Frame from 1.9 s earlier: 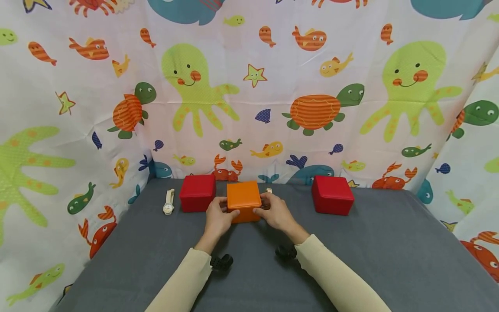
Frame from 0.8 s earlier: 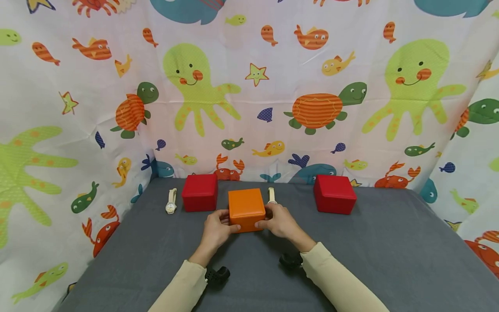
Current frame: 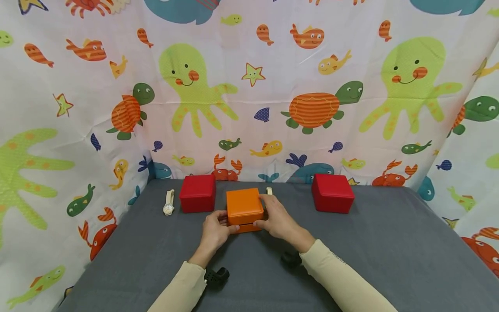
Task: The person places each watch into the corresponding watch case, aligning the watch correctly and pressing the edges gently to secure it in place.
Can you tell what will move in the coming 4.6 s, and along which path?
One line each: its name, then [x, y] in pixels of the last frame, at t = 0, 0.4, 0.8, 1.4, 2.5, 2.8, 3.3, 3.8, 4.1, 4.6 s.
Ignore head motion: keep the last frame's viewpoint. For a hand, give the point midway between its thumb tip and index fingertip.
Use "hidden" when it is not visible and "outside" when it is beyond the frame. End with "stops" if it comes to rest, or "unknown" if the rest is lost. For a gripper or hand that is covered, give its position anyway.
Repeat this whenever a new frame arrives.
cream watch with square face: [270, 192] [270, 192] [270, 192] [270, 192] [270, 192] [270, 192] [270, 192] [274, 203] stops
left hand: [235, 218] [235, 218] [235, 217] [236, 217] [236, 218] [236, 217] [243, 206] [246, 209] stops
right hand: [257, 209] [253, 214] [258, 215] [255, 200] [251, 172] [254, 170] [269, 180] [272, 194] [273, 199] [271, 201]

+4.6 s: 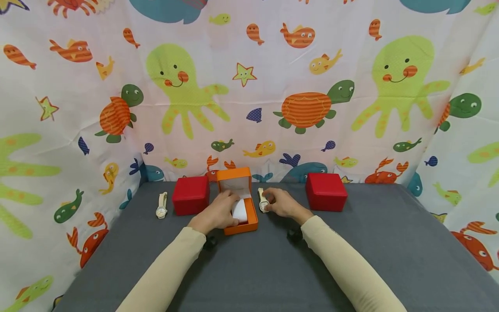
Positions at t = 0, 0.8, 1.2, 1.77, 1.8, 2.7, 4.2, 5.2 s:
white watch cushion: [240, 211] [241, 204] [248, 208] [251, 217] [250, 216] [247, 208] [246, 203] [247, 204]
left hand: [243, 210] [242, 204] [250, 206] [253, 212] [252, 212] [248, 206] stops

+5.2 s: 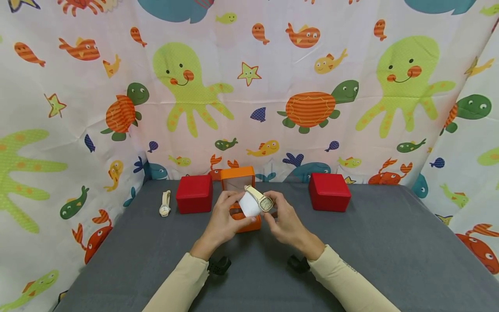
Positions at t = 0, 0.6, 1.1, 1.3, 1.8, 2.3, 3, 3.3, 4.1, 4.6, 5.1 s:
cream watch with square face: [265, 203] [265, 204] [265, 202] [267, 201] [265, 200] [260, 203] [262, 215] [261, 216] [257, 218] [259, 213] [257, 213]

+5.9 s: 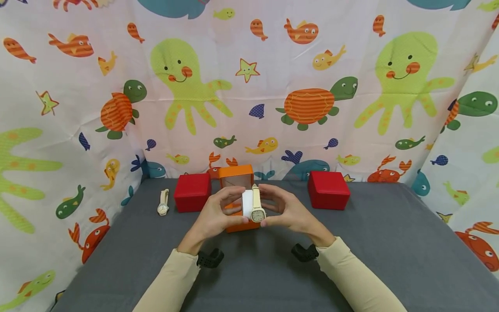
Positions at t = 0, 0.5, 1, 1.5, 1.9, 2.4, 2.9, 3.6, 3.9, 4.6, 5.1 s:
cream watch with square face: [257, 213] [254, 205] [255, 209] [257, 210] [257, 214] [257, 215] [254, 213] [255, 209] [255, 206] [256, 204] [252, 201]

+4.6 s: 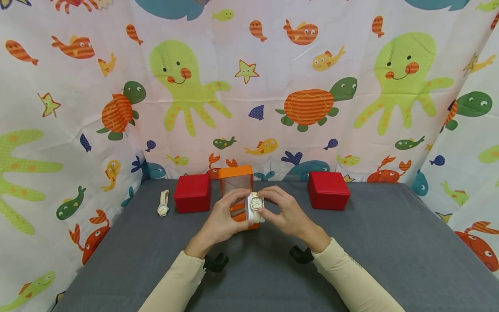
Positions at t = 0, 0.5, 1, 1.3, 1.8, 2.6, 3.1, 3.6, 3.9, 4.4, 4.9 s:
orange watch box: [238, 198] [238, 198] [238, 198] [238, 198] [238, 198] [238, 198] [239, 202] [239, 202] [239, 203] [240, 207] [240, 209]
cream watch with square face: [256, 204] [250, 201] [242, 202] [240, 202] [241, 202] [240, 205] [241, 209] stops
white watch cushion: [253, 208] [250, 205] [243, 206] [241, 207] [241, 206] [241, 210] stops
left hand: [254, 206] [250, 204] [243, 205] [242, 205] [242, 206] [241, 208] [237, 208] [235, 213] stops
right hand: [259, 204] [256, 205] [247, 204] [245, 205] [245, 206] [243, 209] [254, 183] [245, 170] [246, 173] [249, 191] [252, 210]

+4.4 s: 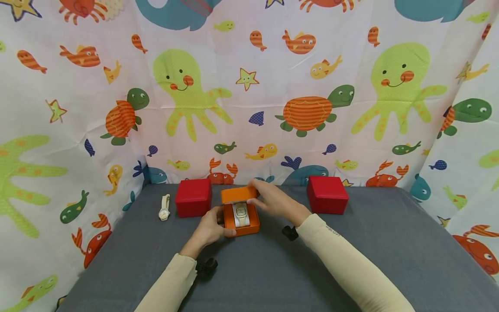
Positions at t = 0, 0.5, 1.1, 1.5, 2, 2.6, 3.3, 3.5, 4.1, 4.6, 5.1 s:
orange watch box: [240, 211] [241, 213] [241, 213] [241, 213] [242, 212] [255, 199] [262, 193] stops
left hand: [233, 218] [233, 219] [233, 218] [231, 215] [233, 213] [245, 198] [253, 193] [253, 194] [244, 206] [215, 207] [193, 201]
right hand: [249, 195] [252, 214] [253, 216] [255, 211] [258, 210] [268, 197] [276, 193] [276, 193] [279, 201] [250, 207] [225, 201]

